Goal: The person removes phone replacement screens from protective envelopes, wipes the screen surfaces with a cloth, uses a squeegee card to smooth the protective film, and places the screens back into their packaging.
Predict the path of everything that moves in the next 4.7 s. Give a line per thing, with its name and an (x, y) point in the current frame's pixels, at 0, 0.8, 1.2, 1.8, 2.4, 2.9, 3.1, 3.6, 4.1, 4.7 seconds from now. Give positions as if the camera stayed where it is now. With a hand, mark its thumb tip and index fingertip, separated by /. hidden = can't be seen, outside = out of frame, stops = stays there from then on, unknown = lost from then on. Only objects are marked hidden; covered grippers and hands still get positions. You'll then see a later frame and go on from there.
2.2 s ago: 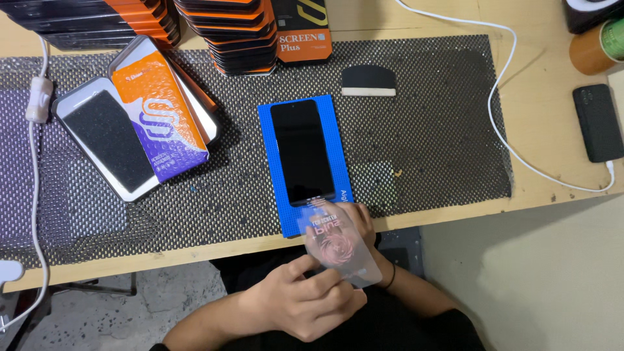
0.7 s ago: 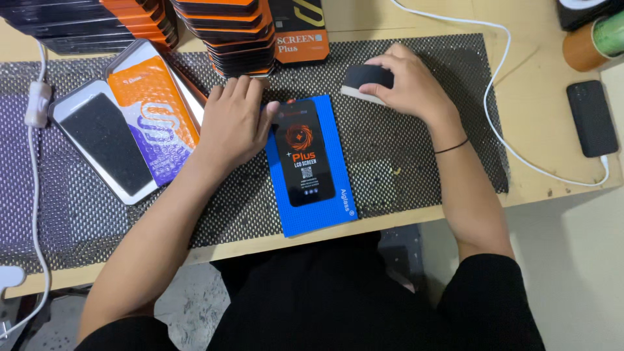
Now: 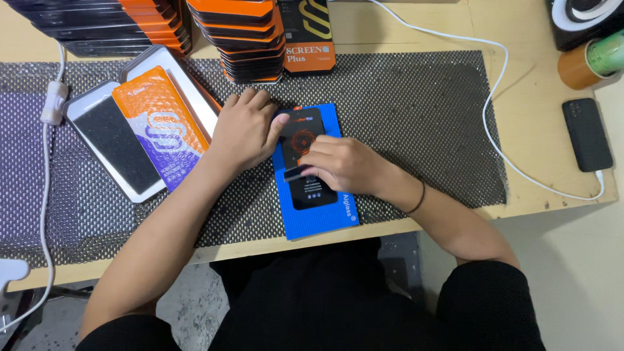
black phone screen with printed film: (307, 158) (307, 158) (307, 158) (311, 162) (344, 119) (382, 60) (387, 59) (361, 78) hidden hidden
black squeegee card with felt edge: (302, 171) (299, 111) (371, 81) (378, 90) stops
orange and purple envelope: (161, 129) (161, 129) (161, 129) (171, 138) (163, 133) (237, 85) (291, 128) (283, 128) (285, 127) (162, 107)
left hand: (285, 115)/(273, 112) (284, 113)/(273, 111) (292, 130)/(270, 112) (179, 73)/(123, 86) (191, 99)/(121, 95) (258, 102)/(208, 40) (320, 147)/(294, 83) (312, 142)/(293, 82) (310, 138)/(290, 81) (174, 64)/(105, 58)
right hand: (300, 171)/(300, 166) (315, 105)/(304, 99) (362, 87)/(373, 48) (317, 143)/(319, 110) (356, 102)/(372, 70) (412, 58)/(440, 41) (419, 63)/(450, 47) (386, 84)/(407, 67) (321, 136)/(328, 108) (317, 137)/(313, 131)

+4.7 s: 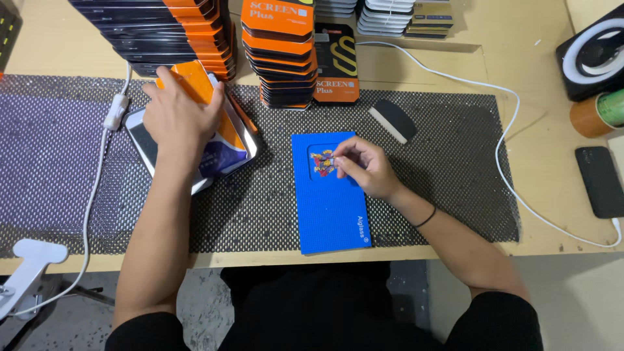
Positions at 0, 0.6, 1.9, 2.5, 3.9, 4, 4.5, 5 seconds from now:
orange and purple envelope: (208, 122) (225, 137) (313, 168) (329, 159) hidden hidden hidden hidden
black hinged tin case with yellow logo: (195, 144) (198, 152) (286, 175) (306, 168) (349, 163) (349, 166) (328, 139) (336, 147)
left hand: (221, 88)/(167, 79) (220, 98)/(181, 96) (293, 135)/(291, 111) (274, 154)/(249, 126) (328, 157)/(323, 113) (330, 159)/(327, 115) (307, 133)/(303, 95) (311, 137)/(308, 101)
right hand: (339, 159)/(336, 154) (335, 165)/(330, 161) (322, 196)/(319, 145) (321, 202)/(346, 127) (375, 118)/(365, 119) (371, 121)/(361, 138) (344, 176)/(353, 191) (348, 201)/(345, 185)

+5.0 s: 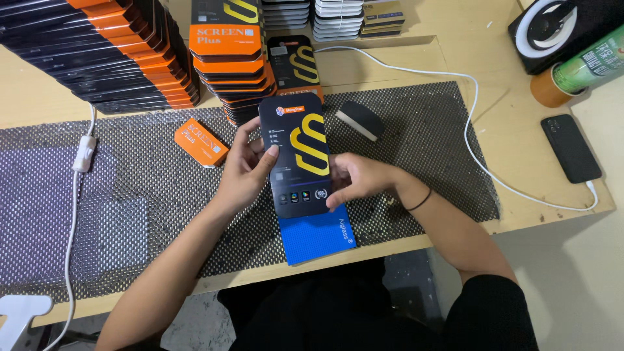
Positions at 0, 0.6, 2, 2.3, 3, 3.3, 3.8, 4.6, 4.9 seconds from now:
black hinged tin case with yellow logo: (296, 155) (314, 187) (323, 122) (317, 134) (325, 184) (314, 168) (300, 147) outside outside
orange SCREEN Plus sleeve: (201, 142) (201, 142) (272, 148) (279, 161) (343, 218) (343, 198) (336, 164) outside outside
left hand: (277, 148)/(269, 115) (291, 171)/(289, 151) (297, 170)/(260, 120) (308, 181)/(279, 128) (294, 166)/(297, 145) (283, 156)/(292, 150) (233, 152)/(254, 132) (239, 142)/(253, 155) (242, 143)/(256, 155)
right hand: (321, 205)/(317, 189) (331, 130)/(317, 127) (367, 107)/(373, 82) (351, 122)/(357, 92) (320, 151)/(321, 129) (324, 161)/(321, 123) (312, 188)/(306, 134) outside outside

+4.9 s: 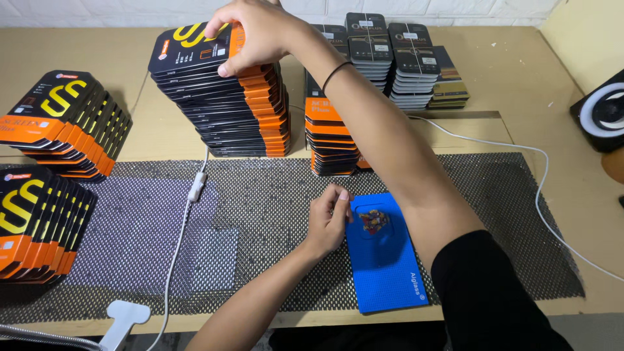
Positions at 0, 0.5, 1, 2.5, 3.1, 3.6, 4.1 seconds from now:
black hinged tin case with white sticker: (379, 137) (379, 137) (379, 137) (398, 128) (360, 171) (414, 190) (429, 168)
orange SCREEN Plus sleeve: (364, 163) (364, 163) (364, 163) (405, 141) (382, 220) (389, 224) (381, 230)
left hand: (345, 193)/(352, 204) (346, 193)/(353, 204) (374, 225)/(372, 227) (388, 224)/(387, 224) (347, 205)/(353, 181) (383, 209)/(372, 173) (388, 245)/(365, 180)
right hand: (222, 75)/(211, 37) (247, 97)/(238, 62) (366, 234)/(349, 209) (426, 150)/(424, 142) (395, 236)/(394, 232) (410, 205)/(408, 192) (442, 167)/(435, 170)

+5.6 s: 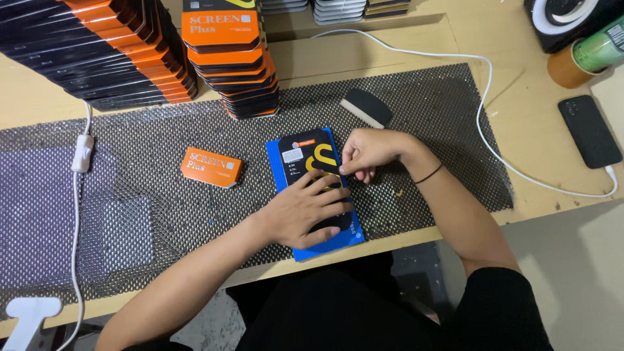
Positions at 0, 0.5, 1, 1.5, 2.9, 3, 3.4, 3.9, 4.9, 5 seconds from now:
black hinged tin case with white sticker: (314, 180) (316, 183) (316, 182) (293, 186) (281, 190) (281, 190) (283, 192) (327, 149) (358, 71) (358, 71)
orange and purple envelope: hidden hidden hidden (312, 186) (308, 184) (307, 186) (276, 168) (257, 157) (283, 177) (288, 171)
left hand: (338, 231)/(349, 209) (339, 230)/(348, 212) (331, 229)/(348, 190) (275, 206)/(266, 194) (298, 162)/(283, 123) (298, 165)/(287, 133) (257, 134)/(258, 111) (233, 119)/(235, 94) (289, 150)/(278, 128) (307, 173)/(281, 122)
right hand: (340, 174)/(347, 176) (343, 175)/(347, 176) (352, 179)/(352, 180) (335, 153)/(342, 157) (317, 137)/(319, 139) (317, 137)/(317, 136) (316, 145)/(317, 124) (364, 95)/(360, 86) (310, 156)/(302, 125) (311, 156)/(306, 126)

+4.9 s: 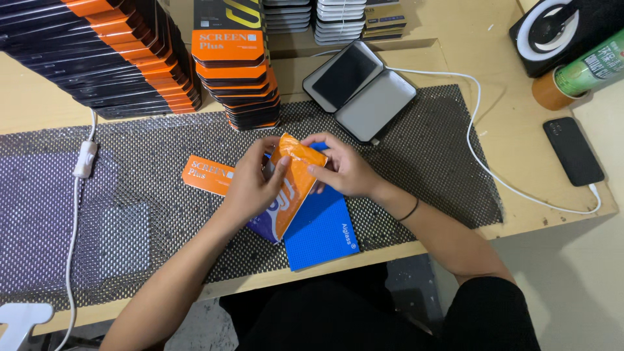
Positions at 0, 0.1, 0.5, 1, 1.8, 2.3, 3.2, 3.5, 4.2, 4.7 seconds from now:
orange and purple envelope: (286, 187) (291, 182) (284, 169) (282, 168) (245, 159) (205, 183) stops
black phone screen with printed film: hidden hidden hidden hidden (367, 99) (316, 190) (308, 203) (309, 203) (311, 206) (313, 197)
left hand: (291, 162)/(281, 141) (308, 184)/(285, 136) (295, 185)/(292, 131) (287, 183)/(307, 141) (276, 184)/(244, 140) (261, 171)/(239, 152) (302, 240)/(292, 159) (298, 240)/(294, 158) (292, 186)/(292, 163) (289, 180)/(292, 154)
right hand: (311, 168)/(304, 139) (312, 168)/(307, 139) (324, 149)/(315, 142) (316, 167)/(314, 162) (406, 71)/(397, 77) (308, 156)/(312, 135) (317, 193)/(311, 155) (315, 194)/(310, 155) (320, 194)/(298, 155) (317, 176)/(302, 146)

